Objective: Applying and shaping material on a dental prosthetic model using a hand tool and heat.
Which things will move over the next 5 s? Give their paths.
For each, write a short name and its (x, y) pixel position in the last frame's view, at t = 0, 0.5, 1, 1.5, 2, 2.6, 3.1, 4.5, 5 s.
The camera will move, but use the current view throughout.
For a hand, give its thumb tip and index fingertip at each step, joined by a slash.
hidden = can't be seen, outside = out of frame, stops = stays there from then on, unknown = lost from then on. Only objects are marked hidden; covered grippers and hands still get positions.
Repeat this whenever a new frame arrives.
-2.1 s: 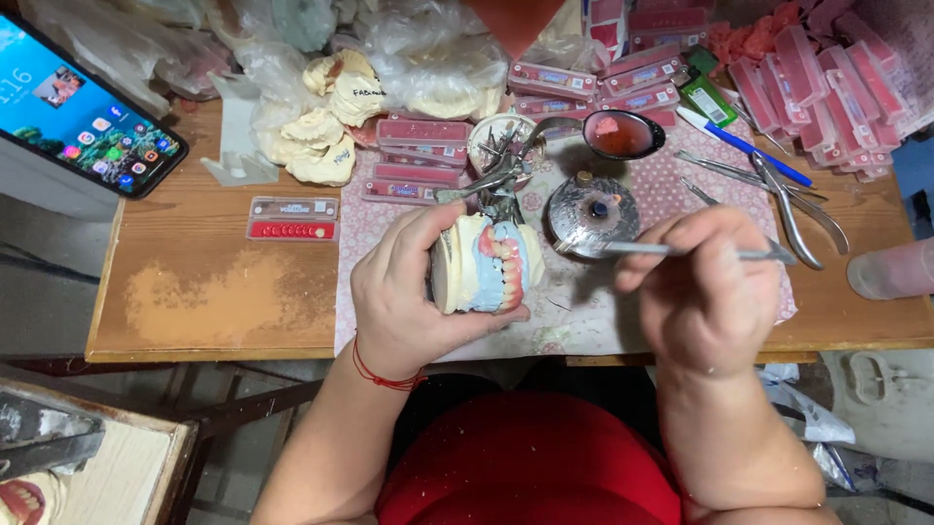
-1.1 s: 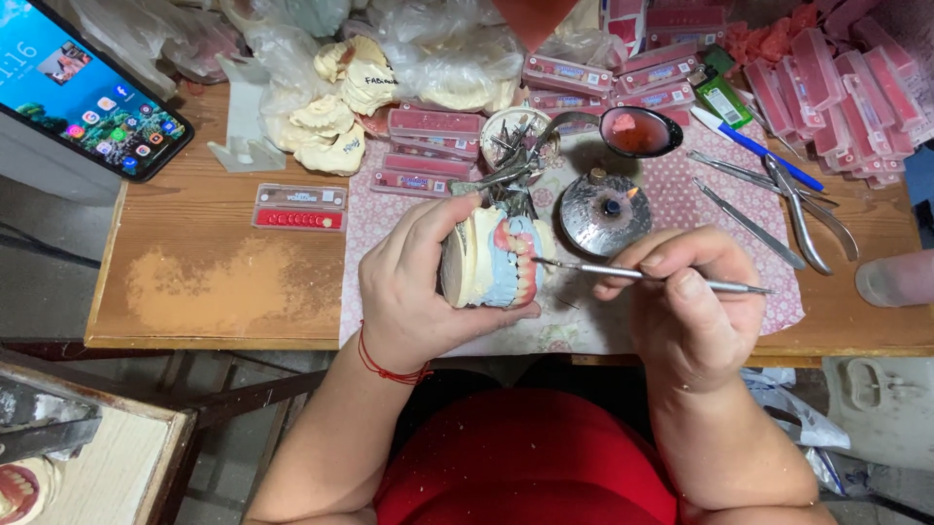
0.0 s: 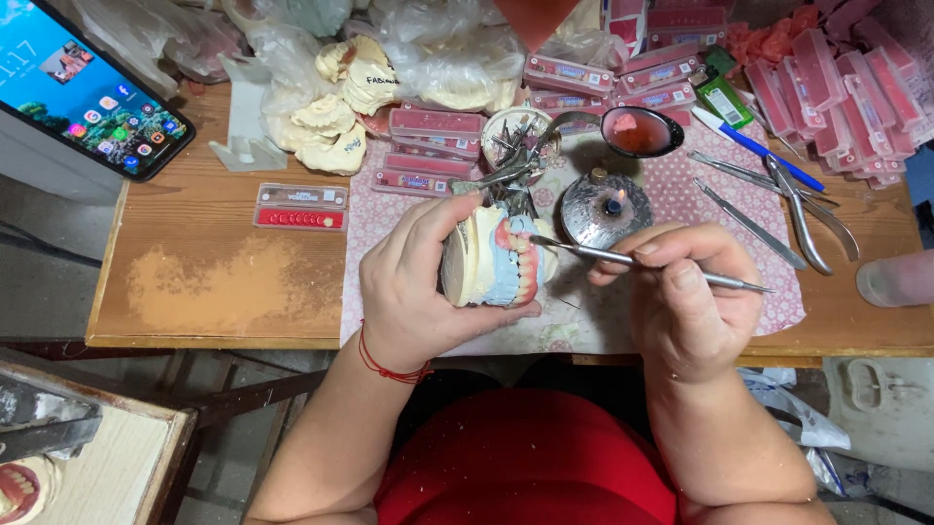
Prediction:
metal wax carving tool: (651, 265) (651, 264) (717, 210) (716, 216) (718, 217) (705, 256) (650, 280) (645, 270) (654, 286)
left hand: (541, 310)/(475, 201) (540, 313)/(475, 201) (528, 289)/(470, 197) (525, 291)/(471, 197) (524, 286)/(470, 197) (528, 293)/(480, 203) (534, 288)/(487, 205) (537, 303)/(482, 207) (538, 306)/(479, 206)
right hand: (671, 269)/(649, 260) (668, 265)/(647, 256) (733, 193)/(708, 199) (732, 196)/(705, 204) (734, 196)/(707, 203) (729, 252)/(698, 246) (672, 289)/(642, 277) (668, 285)/(636, 265) (682, 300)/(642, 281)

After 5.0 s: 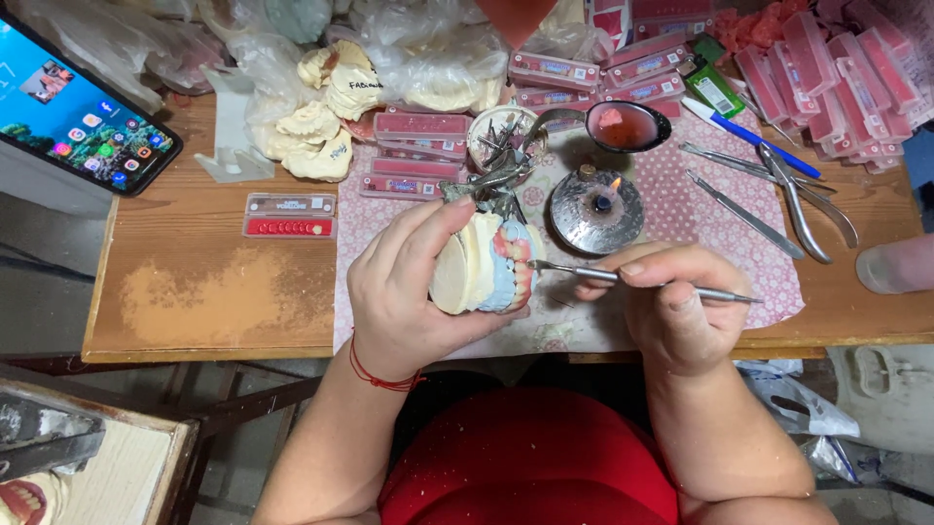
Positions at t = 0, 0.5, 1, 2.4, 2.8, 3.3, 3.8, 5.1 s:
metal wax carving tool: (642, 281) (637, 288) (635, 291) (641, 300) (638, 302) (646, 295) (635, 267) (647, 272)
right hand: (670, 295)/(631, 276) (659, 298)/(620, 285) (658, 302)/(620, 294) (664, 314)/(620, 298) (659, 317)/(615, 298) (669, 308)/(630, 291) (658, 288)/(621, 255) (672, 272)/(641, 268)

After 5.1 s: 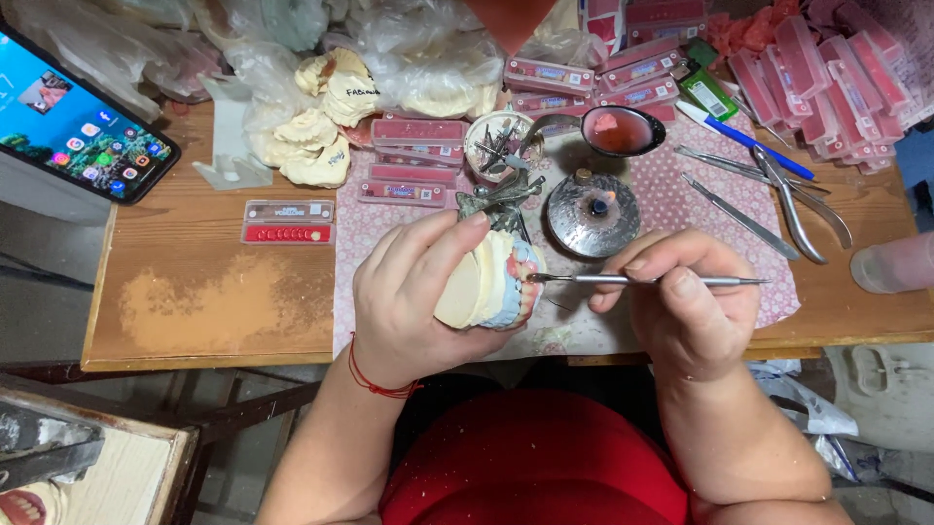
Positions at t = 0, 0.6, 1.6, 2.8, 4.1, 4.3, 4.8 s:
metal wax carving tool: (645, 279) (647, 281) (657, 291) (646, 313) (648, 322) (647, 322) (654, 311)
right hand: (669, 279)/(639, 275) (669, 283)/(643, 278) (663, 295)/(627, 291) (655, 322)/(618, 312) (652, 342)/(611, 305) (652, 341)/(609, 307) (668, 331)/(626, 301)

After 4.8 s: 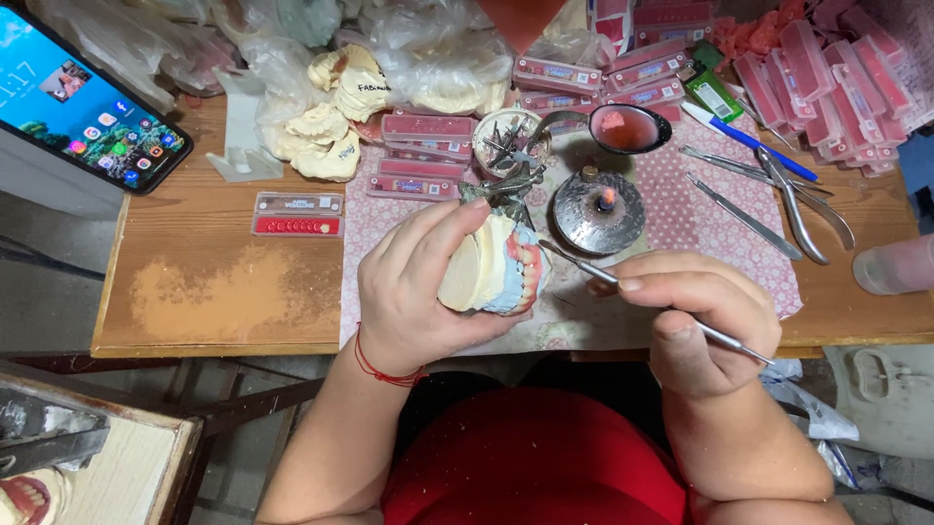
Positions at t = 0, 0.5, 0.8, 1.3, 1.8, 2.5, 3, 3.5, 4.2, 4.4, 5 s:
metal wax carving tool: (657, 302) (646, 307) (651, 301) (735, 184) (683, 265) (747, 219) (737, 178) (662, 265) (655, 266) (656, 278) (653, 298)
right hand: (670, 320)/(629, 292) (657, 326)/(618, 295) (663, 321)/(624, 290) (746, 171)/(721, 169) (706, 270)/(665, 255) (769, 214)/(733, 206) (765, 160)/(726, 161) (696, 269)/(661, 258) (682, 276)/(651, 261) (683, 288)/(650, 274) (673, 310)/(641, 297)

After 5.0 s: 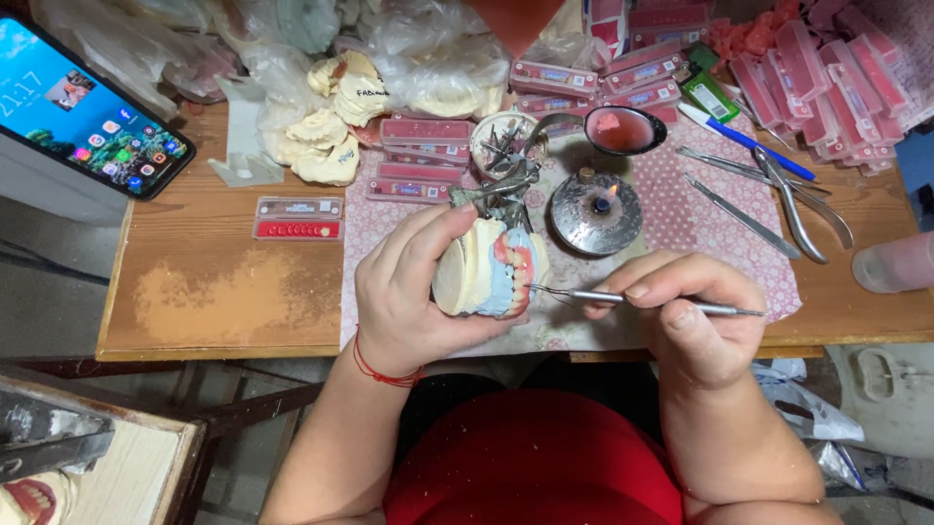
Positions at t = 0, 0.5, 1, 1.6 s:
metal wax carving tool: (648, 300) (645, 291) (743, 186) (732, 222)
right hand: (668, 312)/(637, 299) (667, 305)/(638, 290) (766, 174)/(737, 173) (745, 293)/(742, 178)

